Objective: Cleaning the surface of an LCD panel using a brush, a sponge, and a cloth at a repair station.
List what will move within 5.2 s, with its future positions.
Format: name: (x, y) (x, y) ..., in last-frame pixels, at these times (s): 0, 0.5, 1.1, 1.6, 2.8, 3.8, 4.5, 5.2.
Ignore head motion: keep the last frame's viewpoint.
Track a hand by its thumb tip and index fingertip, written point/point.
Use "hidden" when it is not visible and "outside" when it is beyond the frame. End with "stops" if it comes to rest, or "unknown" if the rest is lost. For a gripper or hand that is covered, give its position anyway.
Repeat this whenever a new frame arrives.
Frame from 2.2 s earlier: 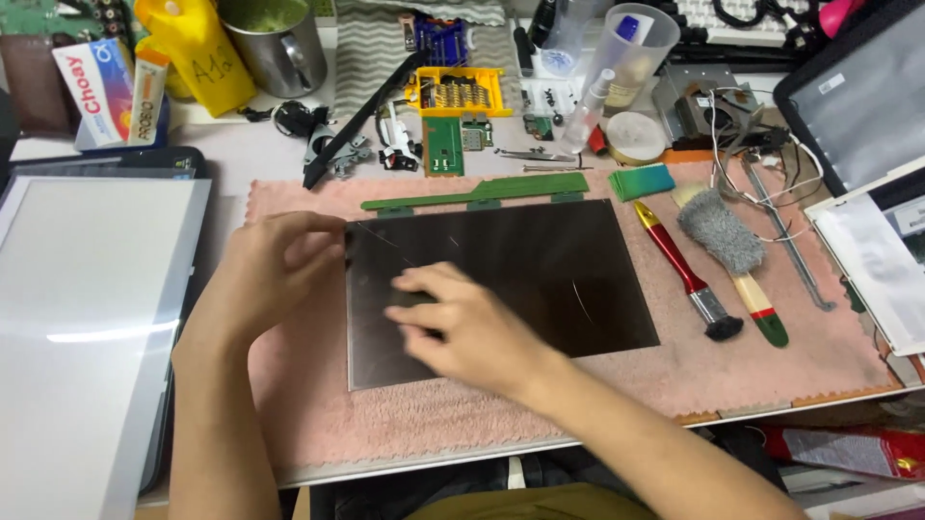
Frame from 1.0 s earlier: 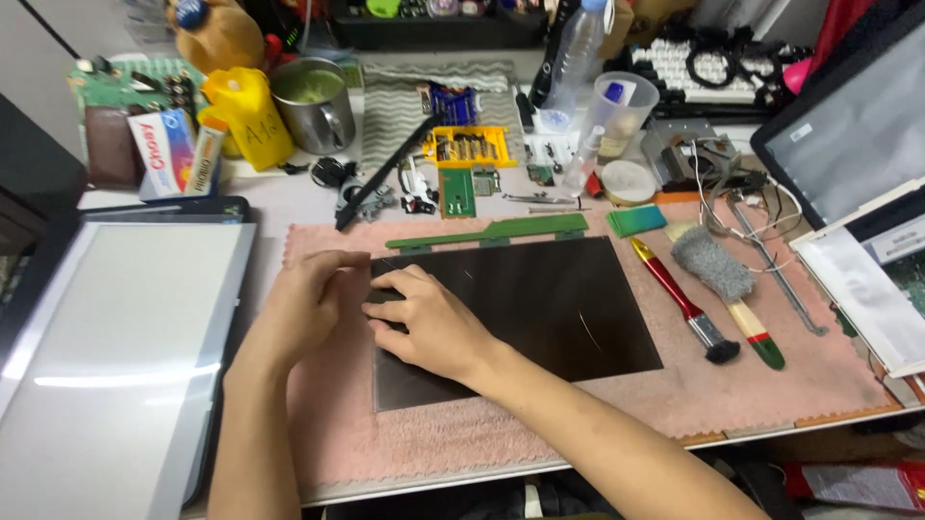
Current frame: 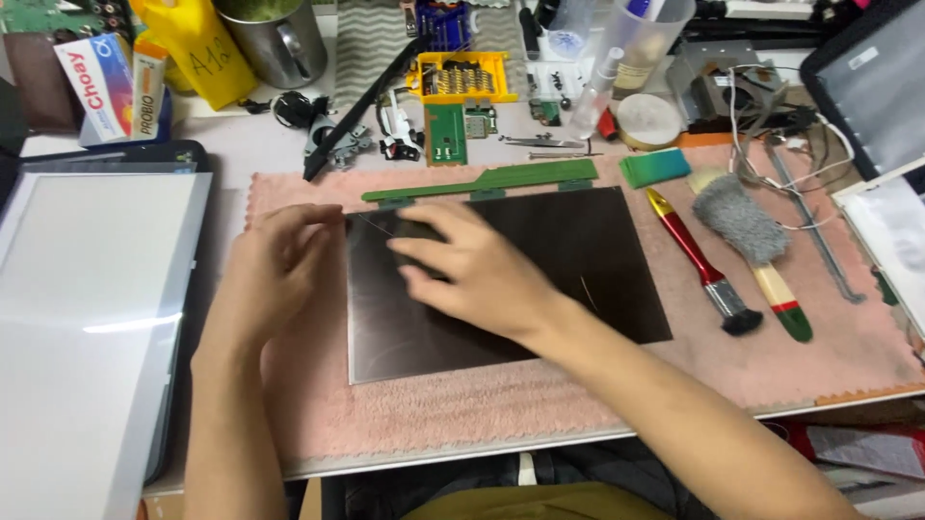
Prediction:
round olive-green sponge: (419, 243) (448, 233) (609, 213) (630, 283) (681, 289) (672, 326) (309, 217) (306, 217)
grey microfiber cloth: (740, 220) (740, 220) (740, 220) (740, 220) (740, 220) (740, 220) (752, 206) (366, 206)
left hand: (325, 235)/(341, 213) (314, 238)/(334, 211) (497, 282)/(510, 268) (557, 323)/(562, 312) (649, 300)/(646, 255) (658, 345)/(650, 303) (293, 201)/(297, 186) (303, 212)/(305, 194)
right hand: (407, 270)/(391, 245) (442, 255)/(428, 238) (596, 226)/(582, 206) (631, 303)/(611, 279) (723, 251)/(664, 252) (673, 328)/(656, 280) (745, 222)/(743, 191) (384, 212)/(359, 198)

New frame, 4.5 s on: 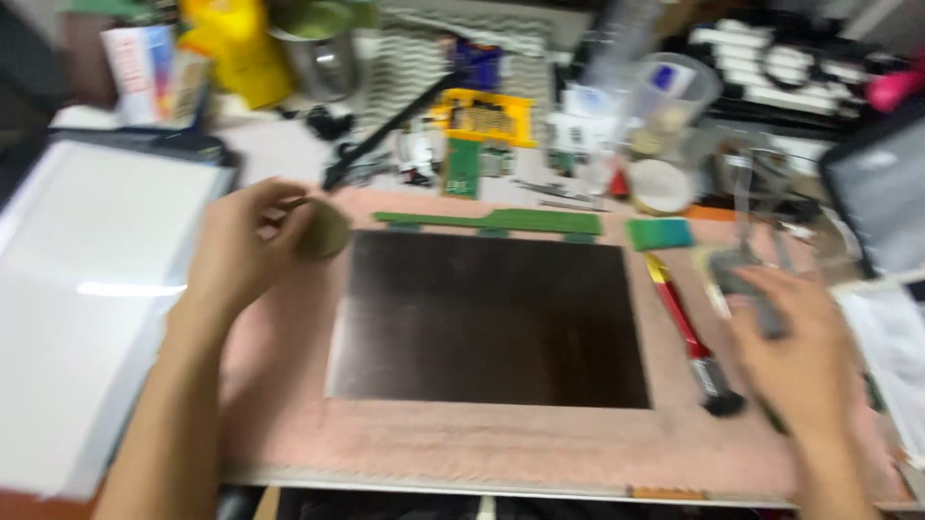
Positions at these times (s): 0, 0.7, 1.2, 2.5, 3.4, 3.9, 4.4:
grey microfiber cloth: (749, 289) (374, 231) hidden (337, 274) (425, 231) (401, 267) (407, 347)
left hand: (307, 212)/(313, 197) (314, 224)/(319, 208) (306, 216)/(316, 199) (309, 211)/(320, 205) (321, 216)/(327, 210) (311, 214)/(322, 205) (321, 214)/(331, 208)
right hand: (740, 303)/(742, 273) (391, 239)/(370, 222) (405, 265)/(340, 237) (400, 299)/(330, 266) (441, 237)/(417, 206) (432, 275)/(382, 239) (463, 376)/(384, 304)

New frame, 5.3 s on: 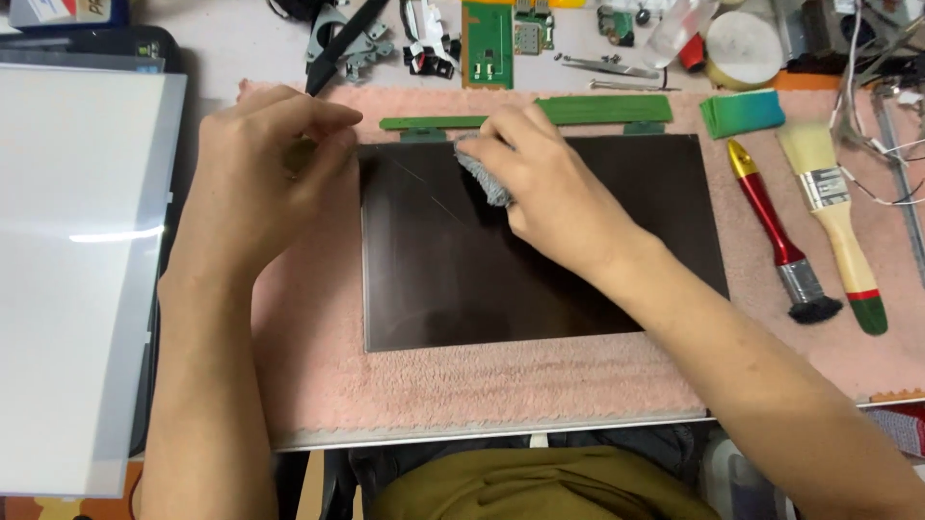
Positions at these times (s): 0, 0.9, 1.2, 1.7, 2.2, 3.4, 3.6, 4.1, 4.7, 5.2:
grey microfiber cloth: (487, 173) (575, 196) (546, 151) (583, 367) (615, 133) (658, 143) (661, 170) (699, 323) (705, 286) (652, 273)
left hand: (342, 134)/(354, 125) (470, 182)/(480, 175) (481, 188)/(482, 181) (508, 193)/(512, 182) (573, 161)/(560, 166) (599, 206)/(608, 198) (594, 202)/(601, 191) (593, 183)/(596, 173) (565, 159)/(569, 145) (344, 142)/(349, 142)
right hand: (529, 180)/(465, 143) (594, 217)/(537, 174) (521, 153)/(521, 137) (596, 372)/(555, 362) (590, 135)/(588, 120) (670, 148)/(629, 132) (652, 182)/(622, 165) (703, 328)/(654, 323) (719, 297)/(664, 277) (652, 274)/(596, 262)

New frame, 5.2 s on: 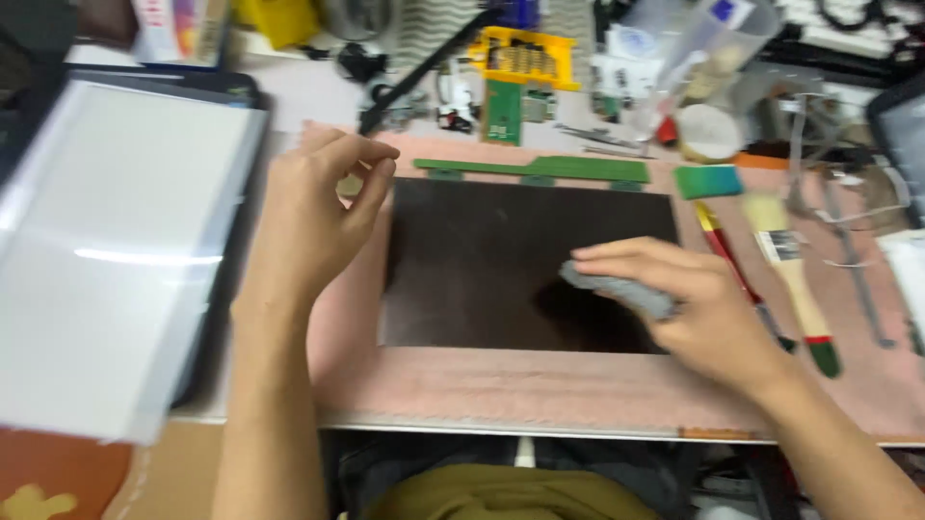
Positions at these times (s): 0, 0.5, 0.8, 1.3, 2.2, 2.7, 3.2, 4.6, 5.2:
grey microfiber cloth: (622, 289) (384, 344) (389, 332) (490, 314) (568, 290) (465, 256) (401, 242) (563, 243) (411, 217)
left hand: (387, 163)/(391, 164) (355, 197)/(363, 191) (375, 196)/(385, 192) (385, 219)/(392, 205) (551, 266)/(561, 298) (432, 228)/(443, 216) (351, 192)/(345, 172) (365, 190)/(371, 158) (382, 184)/(375, 159)
right hand: (623, 292)/(576, 276) (415, 348)/(357, 302) (363, 377)/(358, 301) (472, 366)/(474, 291) (570, 330)/(563, 249) (439, 208)/(456, 247) (392, 237)/(419, 231) (559, 204)/(582, 213) (408, 182)/(416, 163)

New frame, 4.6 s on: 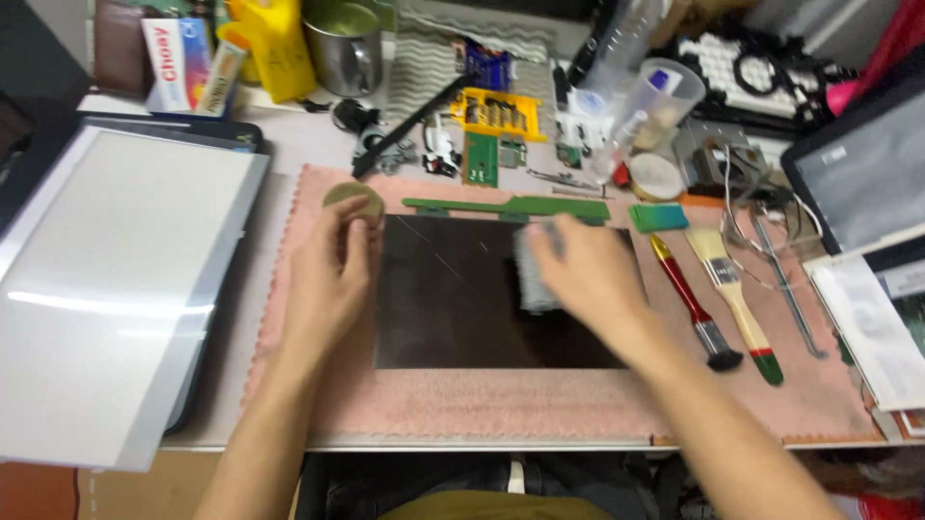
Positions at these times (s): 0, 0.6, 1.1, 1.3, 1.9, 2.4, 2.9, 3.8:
grey microfiber cloth: (536, 269) (399, 249) (522, 254) (600, 262) (629, 264) (746, 250) (758, 288) hidden
left hand: (360, 223)/(366, 195) (376, 217)/(371, 195) (373, 225)/(374, 203) (374, 226)/(382, 207) (352, 222)/(373, 218) (358, 231)/(376, 214) (364, 224)/(384, 217) (379, 237)/(391, 232)
right hand: (531, 234)/(552, 243) (396, 217)/(403, 201) (523, 225)/(534, 225) (598, 231)/(613, 229) (627, 226)/(651, 242) (761, 217)/(756, 226) (764, 258)/(757, 259) (676, 230)/(636, 217)

